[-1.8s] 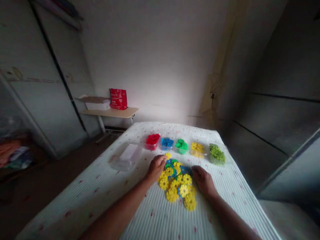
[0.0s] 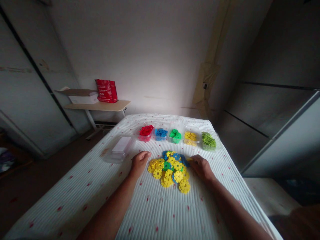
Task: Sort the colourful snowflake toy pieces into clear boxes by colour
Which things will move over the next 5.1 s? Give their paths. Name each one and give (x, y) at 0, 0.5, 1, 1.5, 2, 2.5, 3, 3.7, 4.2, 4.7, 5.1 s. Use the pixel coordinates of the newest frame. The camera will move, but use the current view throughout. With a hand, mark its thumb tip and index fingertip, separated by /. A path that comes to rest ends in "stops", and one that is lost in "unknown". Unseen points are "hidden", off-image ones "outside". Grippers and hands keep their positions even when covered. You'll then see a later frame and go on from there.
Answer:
yellow snowflake piece: hidden (189, 176) (185, 174) (189, 172) (191, 139) hidden hidden hidden hidden hidden hidden
green snowflake piece: (167, 166) (167, 166) (167, 166) (167, 166) (167, 166) (167, 166) (166, 166) (160, 160) (161, 162) (162, 164) (163, 164)
left hand: (150, 154)/(151, 156) (150, 154)/(151, 156) (151, 154)/(151, 156) (151, 155)/(152, 156) (151, 155)/(152, 157) (165, 168)/(168, 160) (164, 170)/(166, 163) (157, 159)/(157, 161) (160, 163)/(163, 160) (160, 166)/(162, 167) (161, 167)/(163, 166)
right hand: (191, 161)/(188, 162) (191, 178)/(187, 175) (186, 178)/(180, 173) (190, 173)/(188, 171) (193, 141)/(192, 139) (187, 154)/(187, 157) stops

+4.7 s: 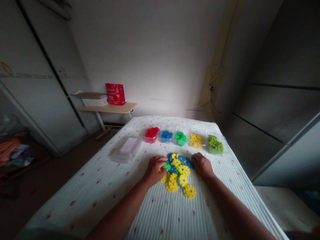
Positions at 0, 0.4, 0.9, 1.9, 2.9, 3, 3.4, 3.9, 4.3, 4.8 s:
green snowflake piece: (167, 166) (168, 166) (169, 168) (171, 168) (171, 152) (176, 141) (179, 137) hidden hidden hidden
left hand: (166, 168)/(167, 169) (166, 169)/(169, 168) (167, 169)/(170, 168) (169, 172)/(171, 172) (171, 151)/(167, 155) (175, 141)/(172, 146) (175, 137)/(177, 135) (148, 159)/(152, 157) (144, 156)/(147, 155) (142, 154)/(145, 155)
right hand: (193, 158)/(192, 160) (193, 158)/(192, 160) (193, 158)/(192, 161) (193, 158)/(192, 161) (193, 158)/(192, 161) (193, 158)/(192, 161) (193, 158)/(192, 161) (193, 158)/(192, 161) (174, 155)/(173, 154) (155, 163)/(154, 158)

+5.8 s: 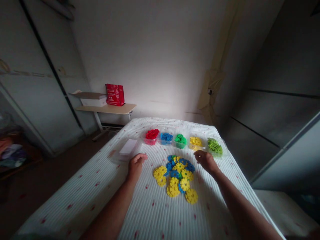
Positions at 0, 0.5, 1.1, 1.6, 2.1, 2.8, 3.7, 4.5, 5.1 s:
yellow snowflake piece: hidden hidden (185, 163) (185, 163) (185, 163) (186, 162) (188, 165) (196, 143) hidden
blue snowflake piece: hidden hidden (195, 165) (197, 166) (197, 164) hidden hidden (201, 168) (201, 168)
blue snowflake piece: (190, 169) (195, 170) (202, 172) (204, 173) (206, 176) stops
right hand: (196, 156)/(193, 157) (185, 165)/(182, 162) (198, 168)/(196, 167) (198, 164)/(196, 162) (196, 165)/(194, 162) (185, 164)/(185, 160) (191, 165)/(187, 162) (198, 144)/(197, 143) (204, 161)/(201, 162)

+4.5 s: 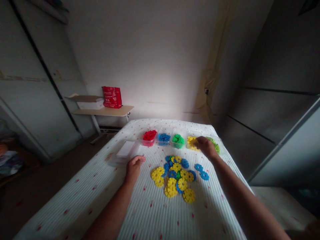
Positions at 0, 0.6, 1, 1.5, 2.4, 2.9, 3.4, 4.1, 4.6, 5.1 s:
yellow snowflake piece: (177, 167) (177, 167) (177, 167) (177, 167) (180, 164) (182, 162) (185, 160) hidden hidden hidden
right hand: (195, 144)/(194, 143) (201, 160)/(198, 161) (191, 164)/(189, 165) (182, 173)/(177, 170) unknown

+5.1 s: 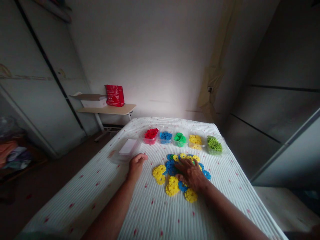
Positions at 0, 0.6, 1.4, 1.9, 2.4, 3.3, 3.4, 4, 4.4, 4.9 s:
blue snowflake piece: (170, 157) (170, 157) (170, 155) (169, 159) (174, 163) (176, 165) (175, 164) (166, 135) (166, 136) hidden
left hand: (144, 158)/(146, 159) (146, 159)/(149, 159) (167, 159)/(170, 154) (168, 162)/(171, 158) (175, 168)/(172, 163) (175, 169)/(174, 165) (174, 167)/(173, 164) (165, 132)/(163, 131) (153, 154)/(156, 154) (151, 157)/(154, 157)
right hand: (177, 176)/(174, 165) (193, 158)/(190, 157) (200, 156)/(197, 159) (199, 157)/(196, 159) (198, 158)/(196, 160) (198, 158)/(195, 161) (198, 158)/(196, 161) (198, 159)/(196, 161) (197, 159)/(195, 161) (197, 163)/(194, 160)

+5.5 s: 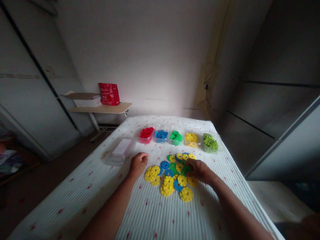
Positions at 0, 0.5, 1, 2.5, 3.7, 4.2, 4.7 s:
green snowflake piece: (186, 170) (187, 169) (179, 135) stops
left hand: (145, 157)/(149, 157) (145, 158)/(149, 157) (145, 158)/(149, 157) (146, 158)/(150, 157) (160, 165)/(162, 160) (160, 165)/(164, 158) (158, 163)/(160, 164)
right hand: (189, 174)/(187, 169) (188, 172)/(190, 171) (181, 132)/(181, 128) (169, 172)/(168, 160) (178, 170)/(176, 161) (183, 166)/(181, 157) (180, 169)/(179, 159)

